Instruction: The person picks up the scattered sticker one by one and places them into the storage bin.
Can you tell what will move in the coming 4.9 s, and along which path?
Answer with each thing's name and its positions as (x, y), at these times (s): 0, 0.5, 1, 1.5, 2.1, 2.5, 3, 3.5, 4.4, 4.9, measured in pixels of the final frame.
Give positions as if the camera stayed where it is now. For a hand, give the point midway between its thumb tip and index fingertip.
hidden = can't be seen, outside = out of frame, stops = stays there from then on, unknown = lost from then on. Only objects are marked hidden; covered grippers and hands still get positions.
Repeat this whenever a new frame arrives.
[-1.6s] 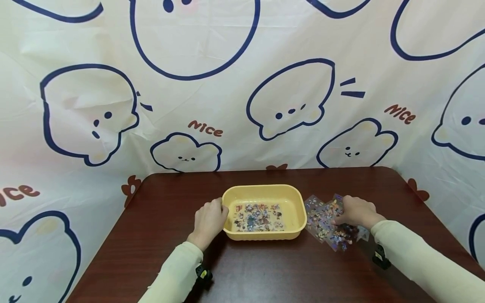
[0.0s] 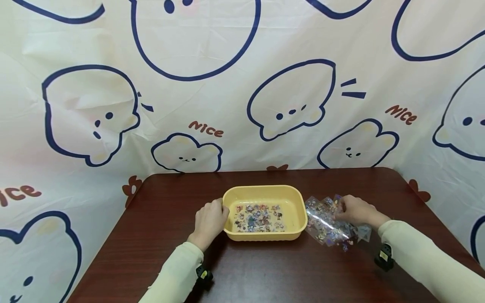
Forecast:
clear cartoon sticker sheet: (330, 223) (330, 221) (335, 221) (337, 214) (338, 205) (340, 199) (334, 194) (323, 194) (303, 198) (289, 201)
right hand: (333, 218) (333, 211) (341, 213) (342, 207) (346, 198) (350, 191) (343, 187) (331, 188) (310, 194) (299, 196)

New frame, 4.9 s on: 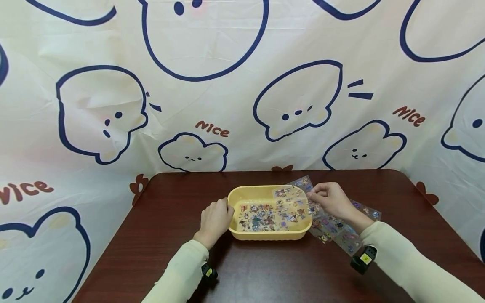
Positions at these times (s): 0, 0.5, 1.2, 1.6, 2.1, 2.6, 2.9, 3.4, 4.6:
clear cartoon sticker sheet: (294, 201) (287, 204) (277, 211) (273, 214) stops
right hand: (304, 196) (295, 198) (284, 207) (284, 211) (285, 213) (285, 214) (283, 216) (284, 210) (307, 195)

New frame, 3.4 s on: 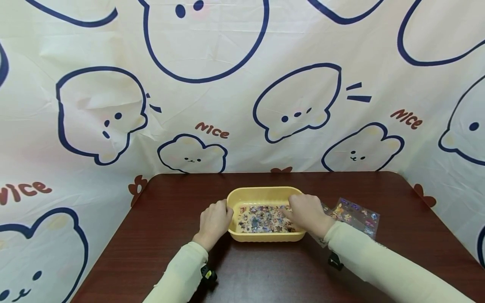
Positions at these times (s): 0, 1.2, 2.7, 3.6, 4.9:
right hand: (283, 212) (306, 196) (321, 217) (321, 218) (321, 211)

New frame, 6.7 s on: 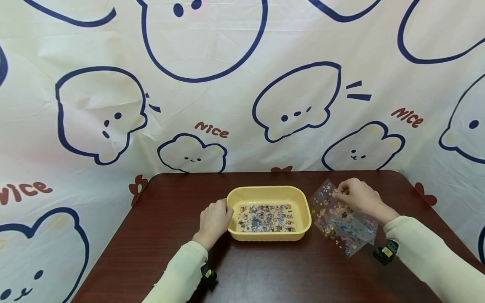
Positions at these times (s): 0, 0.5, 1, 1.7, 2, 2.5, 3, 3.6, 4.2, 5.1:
clear cartoon sticker sheet: (330, 208) (332, 201) (332, 195) (323, 190) (318, 190) (309, 194) (300, 198) (291, 204) (286, 208) (273, 216)
right hand: (331, 197) (335, 192) (337, 186) (329, 179) (324, 182) (311, 186) (301, 190) (292, 193) (286, 199) (282, 210)

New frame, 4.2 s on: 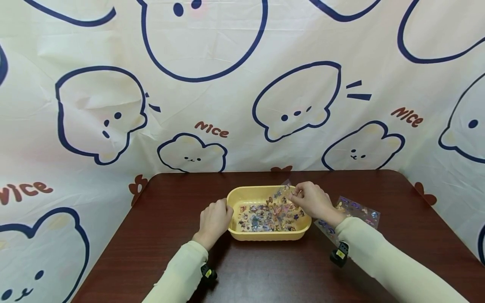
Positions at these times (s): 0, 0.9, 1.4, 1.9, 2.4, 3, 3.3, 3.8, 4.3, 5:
clear cartoon sticker sheet: (286, 208) (273, 215) (271, 216) stops
right hand: (286, 199) (281, 210) (281, 212) (281, 213) (278, 207) (294, 192) (304, 187) (317, 188) (329, 194) (345, 205)

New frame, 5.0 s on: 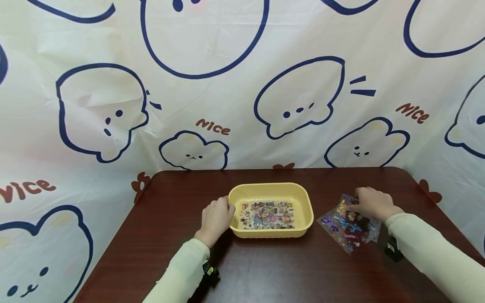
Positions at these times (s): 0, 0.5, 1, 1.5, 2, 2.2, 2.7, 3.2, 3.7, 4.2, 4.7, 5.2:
right hand: (347, 204) (352, 206) (354, 208) (356, 210) (351, 210) (347, 215) (346, 217) (346, 215) (347, 212) (350, 214) (349, 211) (351, 208)

